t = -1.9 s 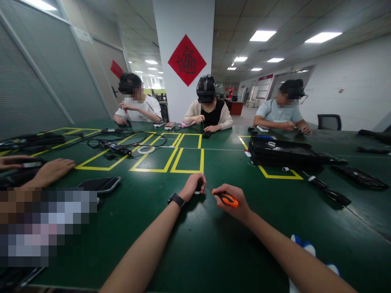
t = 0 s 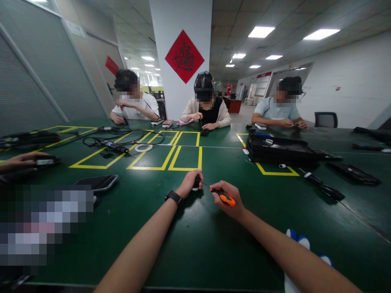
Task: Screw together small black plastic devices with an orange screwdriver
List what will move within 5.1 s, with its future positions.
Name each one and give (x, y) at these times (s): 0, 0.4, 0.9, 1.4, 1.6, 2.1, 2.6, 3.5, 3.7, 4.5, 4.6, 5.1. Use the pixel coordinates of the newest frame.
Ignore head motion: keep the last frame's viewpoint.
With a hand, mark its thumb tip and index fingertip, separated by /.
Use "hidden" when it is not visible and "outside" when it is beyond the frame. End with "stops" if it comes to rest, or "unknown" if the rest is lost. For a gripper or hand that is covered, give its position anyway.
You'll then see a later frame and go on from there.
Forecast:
orange and black screwdriver: (222, 195) (221, 197) (223, 196) (223, 195) (223, 196) (224, 193) (227, 181) (224, 185) (223, 181) (218, 183) stops
right hand: (215, 195)/(212, 189) (213, 197)/(209, 190) (215, 195)/(213, 190) (215, 196)/(212, 191) (215, 196)/(211, 191) (217, 193)/(216, 189) (222, 181)/(221, 181) (220, 185)/(217, 183) (224, 180)/(219, 178) (216, 185)/(214, 183) stops

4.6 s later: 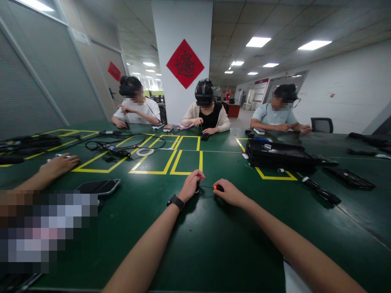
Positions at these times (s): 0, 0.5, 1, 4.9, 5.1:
left hand: (200, 178)/(204, 179) (203, 174)/(206, 180) (208, 182)/(206, 181) stops
right hand: (216, 190)/(214, 189) (218, 190)/(216, 188) (221, 188)/(217, 187) (208, 251)/(204, 252) (222, 178)/(215, 178)

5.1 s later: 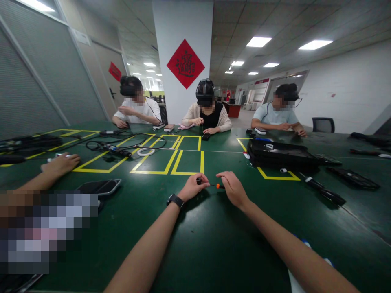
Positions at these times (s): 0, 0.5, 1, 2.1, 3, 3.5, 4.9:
left hand: (211, 185)/(208, 183) (210, 180)/(208, 182) (202, 173)/(208, 180) stops
right hand: (225, 178)/(217, 178) (221, 190)/(220, 186) (221, 191)/(220, 187) (221, 191)/(219, 186) (222, 189)/(220, 186) (222, 189)/(220, 189) (222, 191)/(220, 183)

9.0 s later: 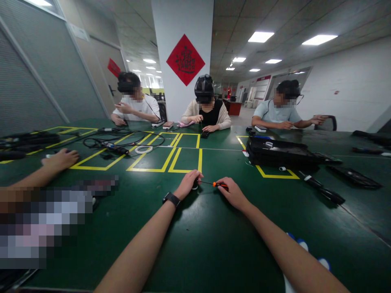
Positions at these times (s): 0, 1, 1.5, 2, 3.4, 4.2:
left hand: (199, 171)/(203, 178) (199, 171)/(203, 178) (199, 171)/(203, 178) (199, 172)/(203, 178) (199, 171)/(203, 178) (201, 185)/(201, 176)
right hand: (219, 187)/(216, 184) (220, 186)/(216, 187) (221, 184)/(216, 187) (220, 186)/(216, 185) (219, 188)/(218, 185) (223, 185)/(225, 182)

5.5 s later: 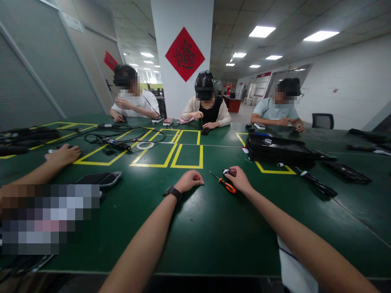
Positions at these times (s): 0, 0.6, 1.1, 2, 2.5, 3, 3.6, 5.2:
small black plastic device: (229, 173) (312, 186) (312, 183) (312, 183) (313, 188) (315, 188) (321, 188) (295, 175)
left hand: (205, 184)/(202, 183) (207, 179)/(206, 181) (216, 173)/(216, 174) (216, 169)/(219, 174) (226, 193)/(224, 176) (225, 194)/(225, 179) (225, 194)/(224, 179) (234, 203)/(239, 188)
right hand: (228, 173)/(230, 170) (313, 190)/(317, 188) (255, 173)/(255, 171) (220, 173)/(217, 172) (312, 183)/(310, 181) (319, 187)/(316, 184) (320, 186)/(318, 181) (289, 177)/(296, 168)

